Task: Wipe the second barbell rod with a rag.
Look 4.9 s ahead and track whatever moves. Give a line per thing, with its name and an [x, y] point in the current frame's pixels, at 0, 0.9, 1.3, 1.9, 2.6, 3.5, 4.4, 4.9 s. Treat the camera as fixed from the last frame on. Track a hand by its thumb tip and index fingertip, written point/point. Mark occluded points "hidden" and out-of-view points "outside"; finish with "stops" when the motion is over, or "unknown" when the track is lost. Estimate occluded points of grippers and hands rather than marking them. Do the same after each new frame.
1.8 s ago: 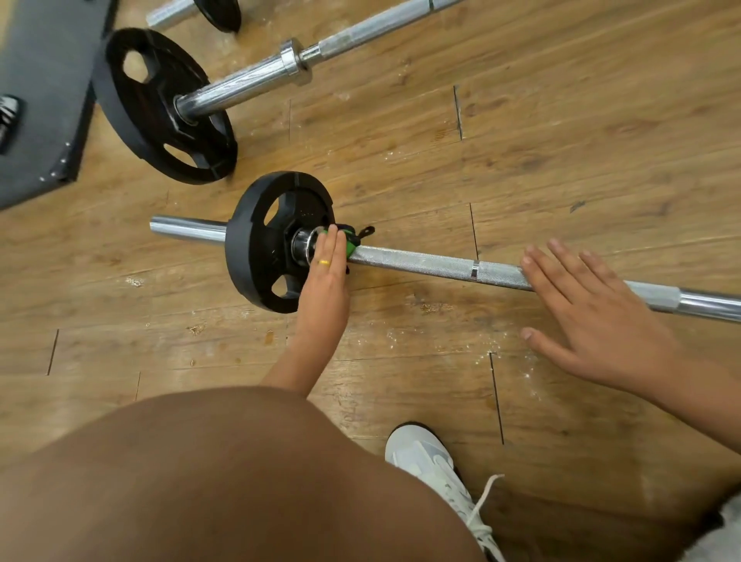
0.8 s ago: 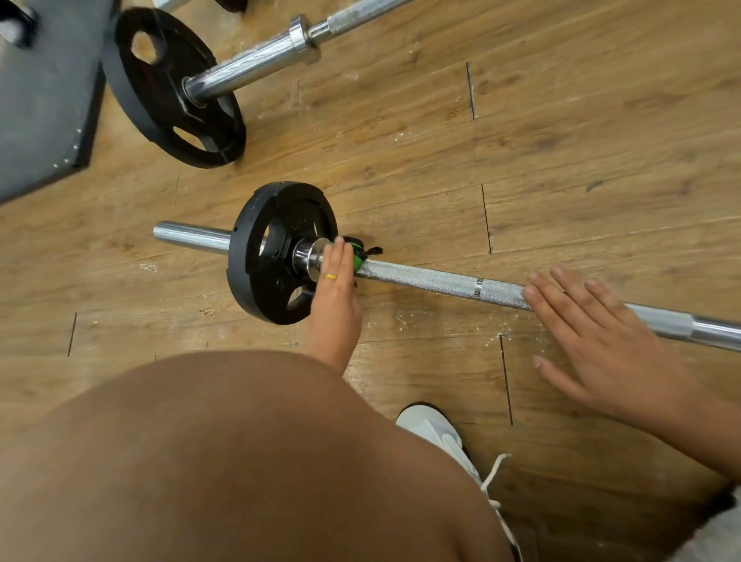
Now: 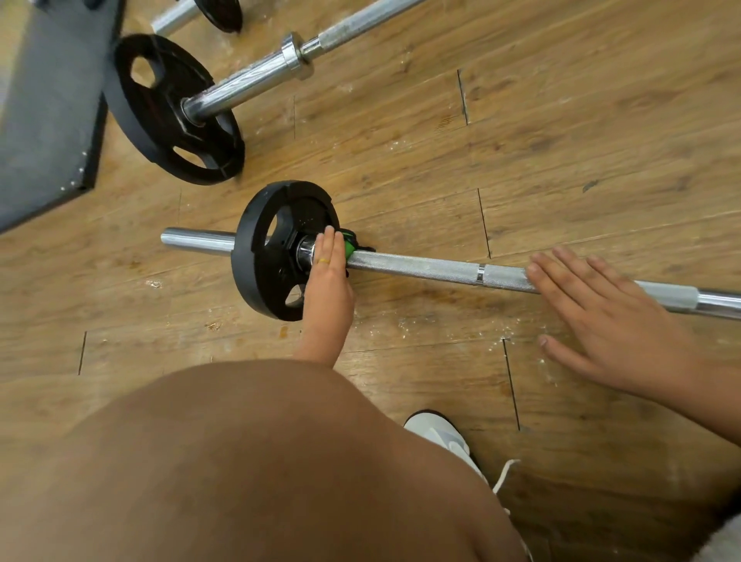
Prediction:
green and black rag: [346, 246] [365, 207] [363, 198] [367, 193] [381, 184] [376, 201] [380, 224] [387, 219]
barbell with small thick black plates: [480, 275] [488, 226] [489, 219] [490, 212] [493, 200] [489, 219] [486, 243] [488, 242]
left hand: [331, 274]/[333, 229] [340, 239]/[353, 191] [340, 228]/[351, 180] [343, 232]/[354, 180] [355, 220]/[373, 168] [358, 232]/[366, 183] [363, 253]/[372, 206] [370, 243]/[379, 202]
right hand: [542, 332]/[539, 261] [546, 270]/[546, 207] [554, 263]/[547, 197] [552, 250]/[547, 185] [553, 244]/[548, 169] [550, 268]/[547, 192] [577, 303]/[571, 231] [585, 299]/[584, 221]

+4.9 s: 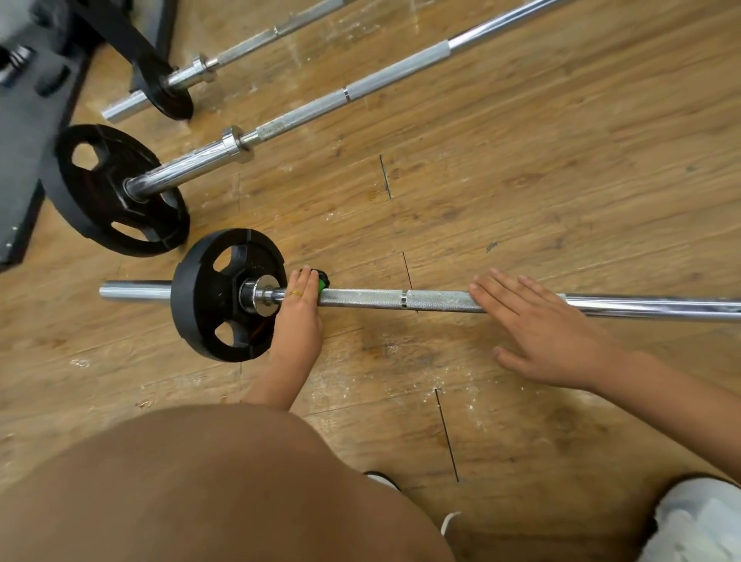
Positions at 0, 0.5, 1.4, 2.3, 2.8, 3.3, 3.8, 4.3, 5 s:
green and black rag: [318, 283] [321, 278] [325, 265] [338, 248] [339, 252] [321, 265] [319, 290] [321, 291] [323, 305]
barbell with small thick black plates: [404, 299] [404, 294] [407, 278] [408, 262] [407, 262] [405, 283] [403, 310] [403, 306] [404, 315]
left hand: [303, 305]/[310, 267] [301, 300]/[311, 260] [302, 293]/[312, 246] [323, 280]/[331, 233] [318, 284]/[327, 238] [297, 297]/[306, 249] [321, 311]/[311, 276] [323, 294]/[315, 266] [320, 305]/[322, 299]
right hand: [491, 345]/[477, 278] [481, 337]/[476, 269] [482, 322]/[476, 255] [484, 299]/[475, 234] [483, 302]/[475, 237] [483, 332]/[475, 270] [503, 354]/[503, 289] [510, 343]/[502, 286] [515, 339]/[502, 291]

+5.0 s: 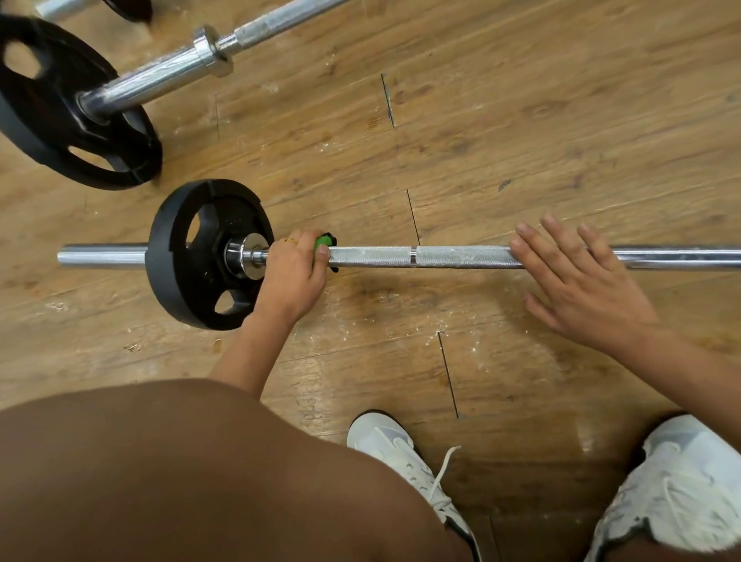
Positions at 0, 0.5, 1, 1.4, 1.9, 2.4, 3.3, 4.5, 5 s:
green and black rag: [324, 245] [333, 251] [340, 235] [340, 234] [346, 233] [343, 223] [365, 202] [360, 170] [344, 174]
barbell with small thick black plates: [413, 256] [412, 253] [410, 231] [409, 227] [409, 231] [409, 227] [403, 202] [398, 174] [400, 178]
left hand: [322, 245]/[322, 239] [332, 260]/[324, 241] [338, 246]/[330, 223] [337, 244]/[331, 222] [344, 243]/[331, 218] [333, 232]/[325, 202] [362, 213]/[351, 183] [355, 186]/[341, 157] [335, 183]/[324, 164]
right hand: [528, 283]/[522, 232] [530, 273]/[518, 213] [514, 252]/[511, 186] [509, 247]/[508, 185] [511, 253]/[507, 189] [511, 247]/[506, 187] [500, 219]/[495, 148] [489, 186]/[485, 116] [491, 189]/[485, 124]

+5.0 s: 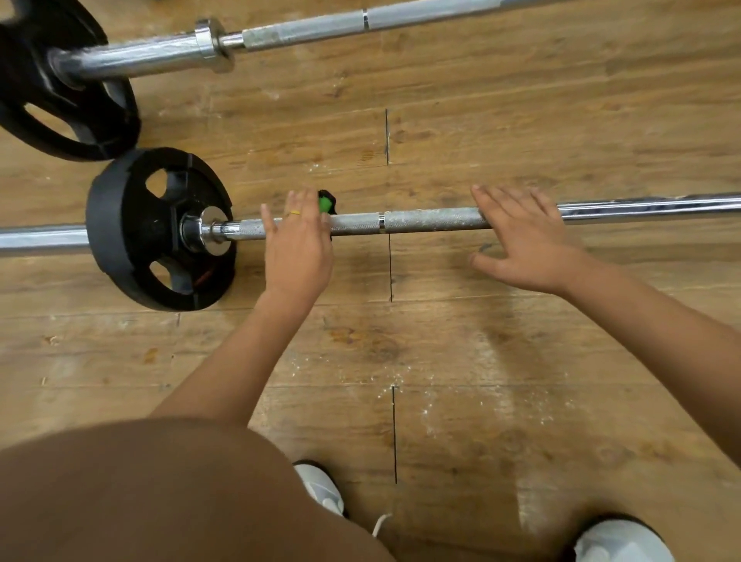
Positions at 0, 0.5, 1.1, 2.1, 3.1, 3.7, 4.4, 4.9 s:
green and black rag: [325, 205] [349, 224] [335, 249] [333, 293] [338, 338] [355, 361] [373, 384] [385, 349]
barbell with small thick black plates: [382, 222] [383, 234] [382, 261] [381, 308] [381, 343] [382, 374] [396, 386] [405, 364]
left hand: [314, 213]/[307, 190] [342, 233]/[338, 203] [327, 260]/[322, 228] [321, 303]/[320, 272] [331, 357]/[327, 319] [339, 378]/[343, 337] [358, 401]/[363, 356] [357, 370]/[375, 322]
right hand: [471, 256]/[476, 188] [468, 269]/[480, 198] [468, 305]/[482, 227] [480, 365]/[491, 285] [476, 390]/[499, 326] [477, 421]/[503, 364] [478, 432]/[505, 379] [478, 418]/[500, 352]

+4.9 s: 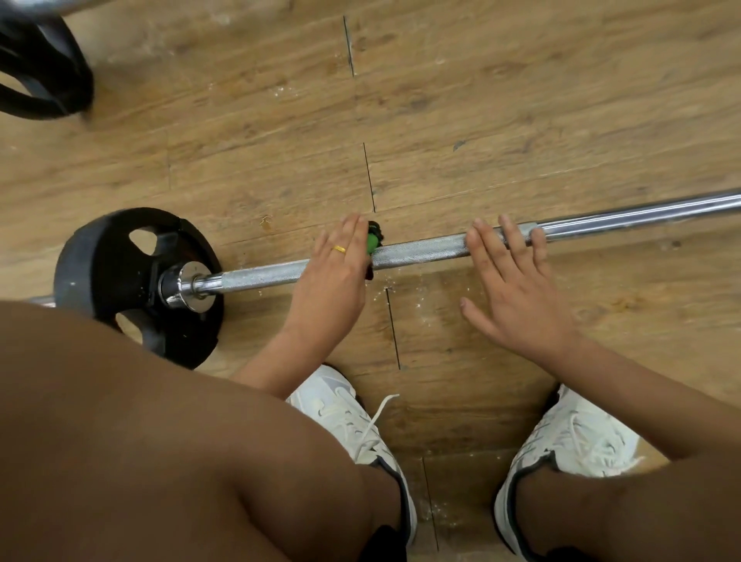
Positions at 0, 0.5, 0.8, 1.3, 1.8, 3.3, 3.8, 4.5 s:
green and black rag: [370, 242] [335, 231] [348, 218] [371, 201] [369, 179] [356, 114] [345, 101] [381, 107]
barbell with small thick black plates: [391, 255] [368, 234] [370, 226] [390, 208] [390, 187] [380, 118] [374, 112] [399, 116]
left hand: [348, 265]/[357, 217] [312, 258]/[318, 211] [324, 246]/[333, 194] [349, 231]/[356, 180] [345, 197]/[357, 149] [316, 142]/[341, 79] [321, 140]/[343, 67] [348, 147]/[368, 77]
right hand: [464, 293]/[476, 225] [457, 268]/[471, 197] [456, 261]/[469, 190] [456, 247]/[464, 174] [452, 224]/[458, 150] [446, 150]/[441, 68] [443, 141]/[440, 59] [442, 150]/[442, 69]

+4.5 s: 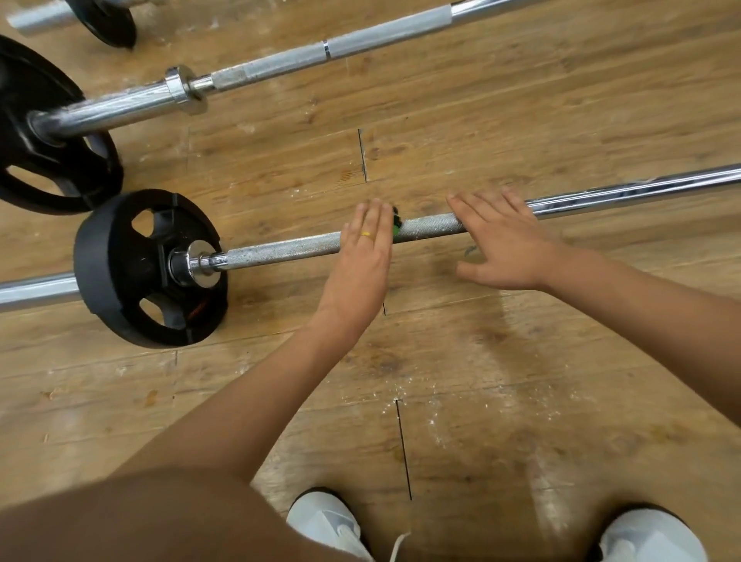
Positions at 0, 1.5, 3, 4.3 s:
green and black rag: [394, 225] [399, 266] [391, 249] [398, 272]
barbell with small thick black plates: [411, 231] [371, 264] [367, 256] [370, 283]
left hand: [359, 260]/[381, 199] [367, 263]/[347, 226] [336, 272]/[326, 237] [341, 308]/[327, 268]
right hand: [454, 264]/[453, 190] [433, 298]/[413, 233] [388, 254]/[391, 229] [412, 284]/[394, 249]

